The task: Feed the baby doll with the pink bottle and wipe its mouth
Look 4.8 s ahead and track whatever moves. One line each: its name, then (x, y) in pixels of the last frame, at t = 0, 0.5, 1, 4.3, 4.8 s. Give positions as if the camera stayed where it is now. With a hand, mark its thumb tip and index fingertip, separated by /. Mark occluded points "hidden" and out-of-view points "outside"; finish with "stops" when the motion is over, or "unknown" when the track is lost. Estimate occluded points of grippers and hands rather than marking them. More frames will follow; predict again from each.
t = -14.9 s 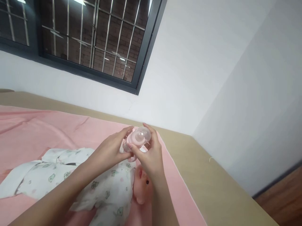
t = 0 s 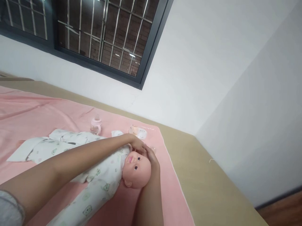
folded white wipe: (139, 142) (139, 142) (139, 137) (121, 153) (122, 154)
left hand: (145, 152)/(144, 153) (131, 135)/(133, 134) (138, 142)/(139, 128) (123, 155)/(123, 153) (124, 155)/(124, 154)
right hand: (144, 144)/(139, 147) (146, 143)/(143, 145) (155, 141)/(147, 139) unknown

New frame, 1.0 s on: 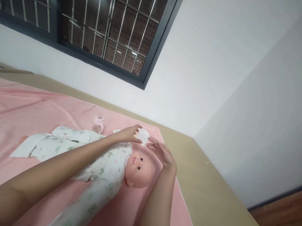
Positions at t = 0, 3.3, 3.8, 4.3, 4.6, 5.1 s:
folded white wipe: (142, 137) (124, 153) (125, 154) (128, 155) stops
left hand: (142, 143)/(142, 129) (127, 156)/(127, 153) (128, 156)/(128, 154) (130, 160)/(128, 158) (129, 159)/(128, 159) (129, 155)/(131, 157)

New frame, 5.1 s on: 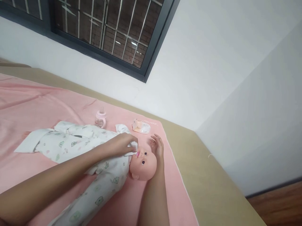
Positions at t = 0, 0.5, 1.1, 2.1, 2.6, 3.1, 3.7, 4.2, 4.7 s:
folded white wipe: (133, 148) (135, 147) (136, 150) (136, 143) (133, 137) (148, 137) (139, 121) (139, 124) (139, 124)
left hand: (133, 150)/(134, 152) (136, 148)/(137, 150) (139, 153)/(140, 153) (138, 140)/(140, 139) (135, 133)/(137, 128) (108, 106)/(108, 104) (97, 106)/(98, 106) (99, 113)/(97, 106) (100, 123)/(101, 112)
right hand: (156, 137)/(155, 136) (151, 140)/(150, 137) (150, 140)/(150, 137) (152, 138)/(150, 135) (141, 137)/(138, 139) (151, 136)/(153, 137) (141, 128)/(140, 122) (152, 130)/(150, 128) unknown

